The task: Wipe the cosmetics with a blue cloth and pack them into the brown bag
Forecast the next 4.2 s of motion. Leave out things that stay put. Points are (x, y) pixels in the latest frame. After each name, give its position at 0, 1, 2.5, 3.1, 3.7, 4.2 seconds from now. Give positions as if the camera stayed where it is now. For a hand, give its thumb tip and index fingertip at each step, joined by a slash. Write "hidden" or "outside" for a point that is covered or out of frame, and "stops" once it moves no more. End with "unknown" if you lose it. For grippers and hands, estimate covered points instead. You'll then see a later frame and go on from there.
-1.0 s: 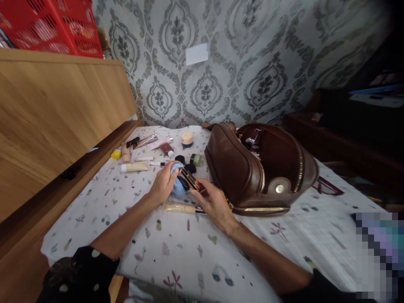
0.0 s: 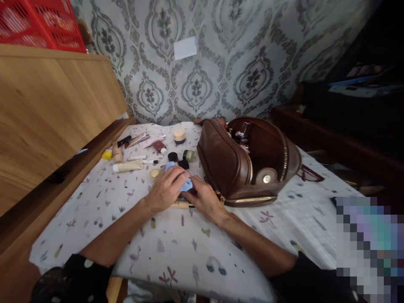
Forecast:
blue cloth: (181, 178) (173, 177) (183, 176) (184, 175) (174, 190) (164, 179)
glittery square compact with gold trim: (188, 194) (183, 181) (190, 192) (186, 186) (185, 176) (182, 177)
left hand: (183, 182)/(191, 176) (173, 167)/(177, 164) (182, 185)/(197, 172) (179, 175)/(186, 171) (167, 184)/(173, 192) (165, 170)/(172, 165)
right hand: (185, 191)/(184, 188) (185, 189)/(178, 174) (185, 188)/(184, 181) (191, 178)/(185, 170) (188, 181)/(187, 172) (188, 182)/(186, 168)

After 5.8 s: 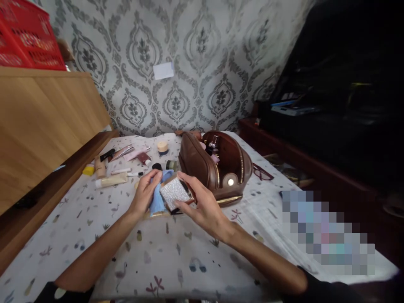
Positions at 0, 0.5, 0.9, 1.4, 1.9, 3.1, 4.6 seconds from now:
blue cloth: (159, 194) (191, 171) (203, 156) (206, 165) (205, 168) stops
glittery square compact with gold trim: (176, 192) (227, 161) (239, 151) (234, 148) (232, 151) hidden (226, 171)
left hand: (162, 172)/(162, 180) (196, 151)/(197, 154) (219, 168)/(217, 164) (214, 180)/(225, 181) (202, 181)/(229, 181) stops
right hand: (177, 199)/(175, 173) (234, 163)/(236, 136) (239, 147)/(251, 138) (237, 141)/(248, 134) (234, 144)/(237, 134) (222, 156)/(223, 157) (230, 165)/(228, 164)

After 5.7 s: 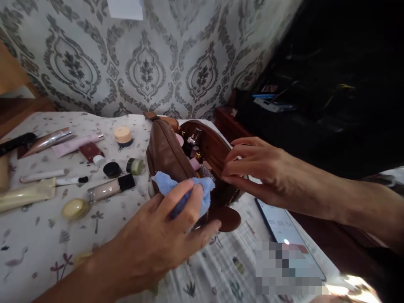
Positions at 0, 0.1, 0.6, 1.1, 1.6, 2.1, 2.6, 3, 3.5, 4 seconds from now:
small bottle with pink cap: (195, 164) (195, 164) (201, 166) (208, 168) (216, 170) (230, 177) hidden hidden hidden (203, 161)
left hand: (190, 228)/(217, 217) (196, 230)/(218, 216) (193, 228)/(221, 219) (185, 226)/(218, 217) (179, 225)/(213, 216) (181, 222)/(218, 217) (181, 221)/(216, 216) (182, 221)/(217, 216) (181, 221)/(217, 217) (192, 226)/(216, 218)
right hand: (225, 174)/(230, 187) (221, 171)/(225, 183) (194, 169)/(193, 169) (198, 169)/(193, 170) (215, 172)/(217, 176) (225, 176)/(230, 186) (212, 172)/(212, 176) (206, 164)/(208, 171) (207, 164)/(206, 165) (190, 191)/(193, 193)

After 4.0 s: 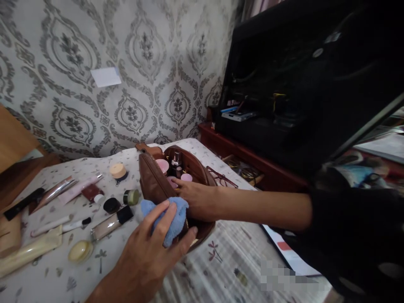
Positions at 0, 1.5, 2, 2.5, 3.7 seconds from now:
blue cloth: (165, 217) (130, 252) (121, 244) (105, 250) (30, 254)
left hand: (172, 239)/(193, 228) (129, 248)/(134, 225) (120, 235)/(119, 229) (102, 240)/(106, 234) (25, 236)/(18, 250)
right hand: (180, 210)/(184, 211) (142, 294)/(133, 275) (135, 283)/(128, 272) (136, 280)/(127, 277) (111, 280)/(102, 279)

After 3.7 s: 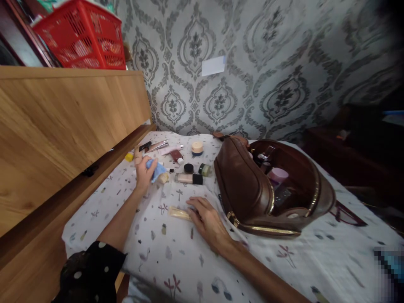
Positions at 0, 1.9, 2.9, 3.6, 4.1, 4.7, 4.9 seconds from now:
blue cloth: (156, 170) hidden (190, 202) (197, 195) (183, 190) (189, 193) (189, 195)
glass foundation bottle with black cap: (188, 178) (188, 178) (198, 191) (199, 206) (196, 204) (203, 210) (199, 207)
right hand: (191, 210)/(185, 205) (200, 208)/(195, 203) (203, 199)/(203, 181) (195, 203)/(192, 193) (194, 205)/(190, 192) (198, 202)/(198, 190) (190, 211)/(195, 193)

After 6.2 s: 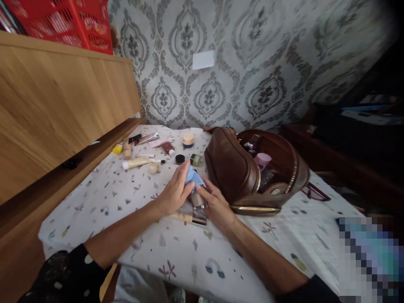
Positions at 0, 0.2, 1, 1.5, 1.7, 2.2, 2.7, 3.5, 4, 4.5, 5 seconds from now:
blue cloth: (194, 178) (198, 181) (207, 212) (192, 182) (198, 191) (205, 207) (190, 182) (183, 177) (187, 184) (184, 186) (183, 186)
glass foundation bottle with black cap: (197, 198) (200, 193) (199, 184) (199, 197) (201, 196) (200, 185) (200, 197) (198, 198) (196, 202) (197, 205) (197, 206)
left hand: (193, 182)/(191, 161) (193, 185)/(198, 167) (205, 208)/(214, 208) (187, 177)/(192, 171) (195, 189)/(202, 183) (207, 207)/(212, 202) (190, 179)/(192, 175) (186, 174)/(186, 166) (193, 178)/(190, 180) (190, 176)/(184, 185) (188, 176)/(182, 184)
right hand: (195, 184)/(191, 176) (198, 182)/(195, 174) (202, 180)/(201, 181) (198, 181)/(197, 181) (200, 178)/(198, 184) (200, 181)/(201, 186) (197, 181)/(195, 185) (198, 182)/(193, 186) (192, 186)/(189, 194) stops

